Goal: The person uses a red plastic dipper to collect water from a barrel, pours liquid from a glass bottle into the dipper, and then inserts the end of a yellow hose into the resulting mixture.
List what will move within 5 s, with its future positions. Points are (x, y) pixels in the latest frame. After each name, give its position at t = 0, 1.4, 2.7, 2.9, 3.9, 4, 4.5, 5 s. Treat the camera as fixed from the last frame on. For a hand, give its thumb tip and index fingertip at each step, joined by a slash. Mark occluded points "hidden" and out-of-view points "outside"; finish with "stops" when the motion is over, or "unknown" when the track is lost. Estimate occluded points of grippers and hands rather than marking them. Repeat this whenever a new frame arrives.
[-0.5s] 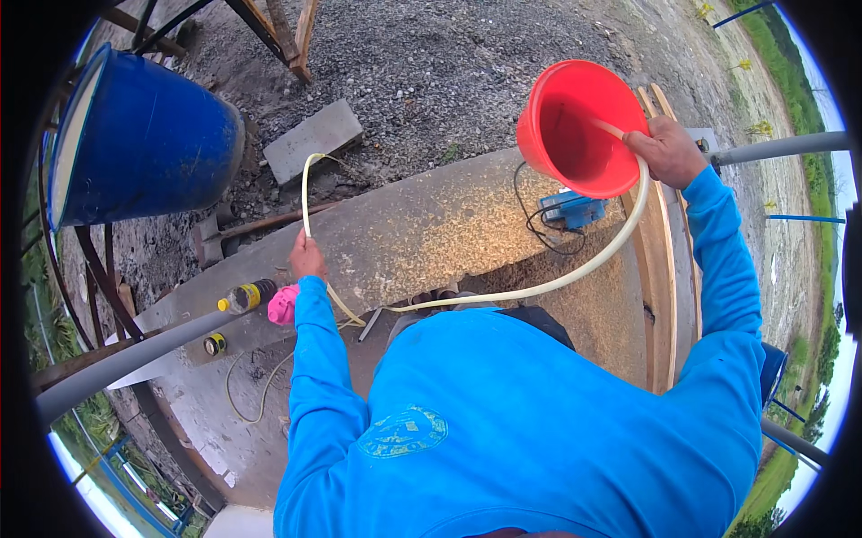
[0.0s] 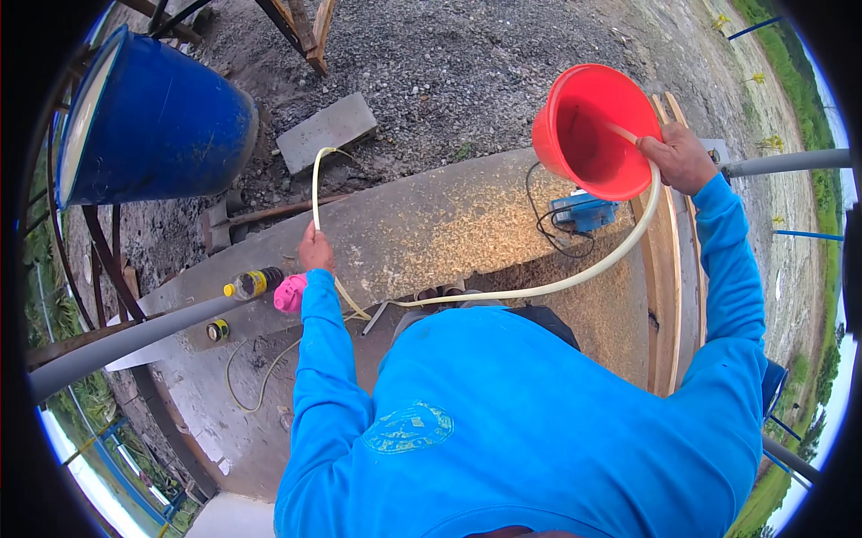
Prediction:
red plastic dipper: (598, 132) (587, 129) (592, 127) (590, 127) (595, 123) (594, 120) (584, 117) (577, 115)
yellow hose: (509, 295) (495, 291) (502, 287) (502, 286) (495, 284) (495, 281) (489, 280) (480, 282)
left hand: (318, 230)/(316, 219) (313, 235)/(310, 222) (319, 243)/(315, 228) (317, 243)/(315, 228) (326, 239)/(323, 233) (325, 239)/(323, 234) (323, 245)/(321, 239) (318, 247)/(316, 240)
right hand: (645, 138)/(649, 150) (634, 133)/(643, 150) (639, 139)/(643, 150) (636, 134)/(642, 150) (633, 120)/(646, 143) (632, 119)/(645, 140) (626, 117)/(639, 137) (622, 115)/(631, 136)

